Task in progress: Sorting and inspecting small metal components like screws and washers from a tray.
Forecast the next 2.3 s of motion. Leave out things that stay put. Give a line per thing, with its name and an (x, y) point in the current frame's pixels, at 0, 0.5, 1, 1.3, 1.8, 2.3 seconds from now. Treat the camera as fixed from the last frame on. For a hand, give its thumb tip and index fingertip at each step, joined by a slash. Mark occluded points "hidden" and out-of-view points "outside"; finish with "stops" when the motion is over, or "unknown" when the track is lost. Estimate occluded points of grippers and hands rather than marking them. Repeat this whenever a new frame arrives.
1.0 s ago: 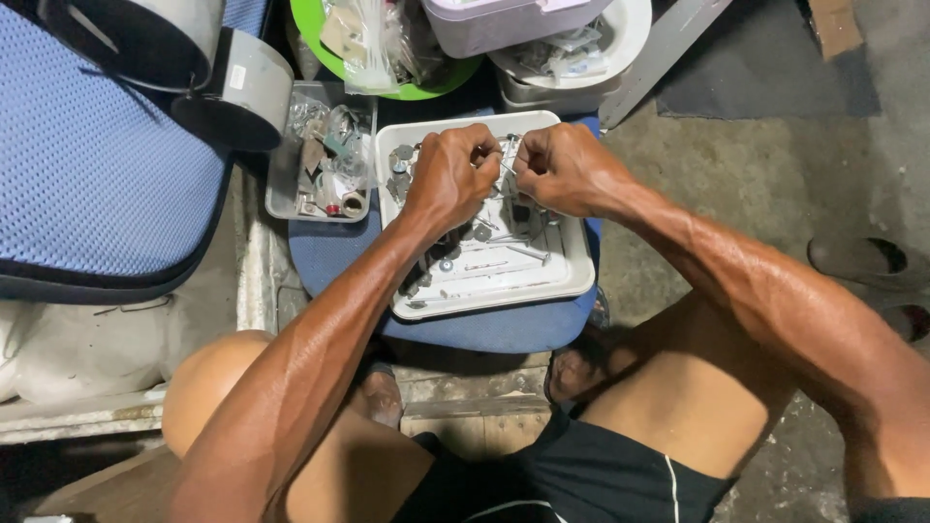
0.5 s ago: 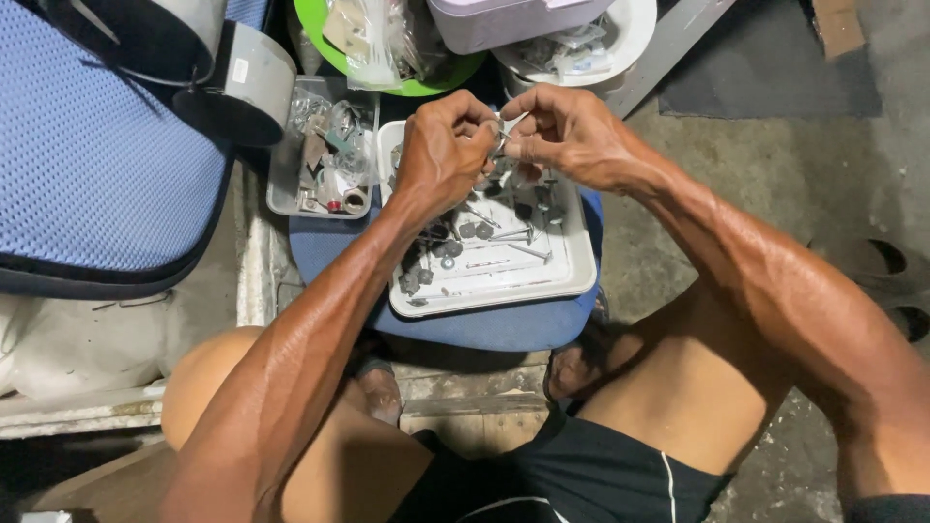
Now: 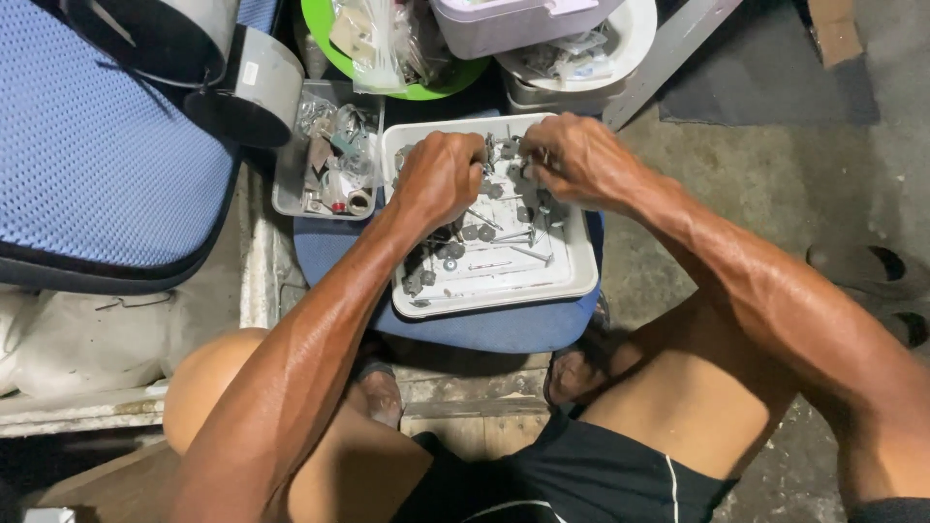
left hand: (474, 174)/(481, 178) (478, 178)/(485, 185) (491, 161)/(498, 158) (508, 165)/(522, 163) (500, 158)/(510, 160) (462, 183)/(470, 190)
right hand: (541, 171)/(533, 161) (541, 197)/(541, 193) (533, 183)/(535, 183) (524, 171)/(531, 176) (521, 160)/(528, 157) (561, 194)/(546, 189)

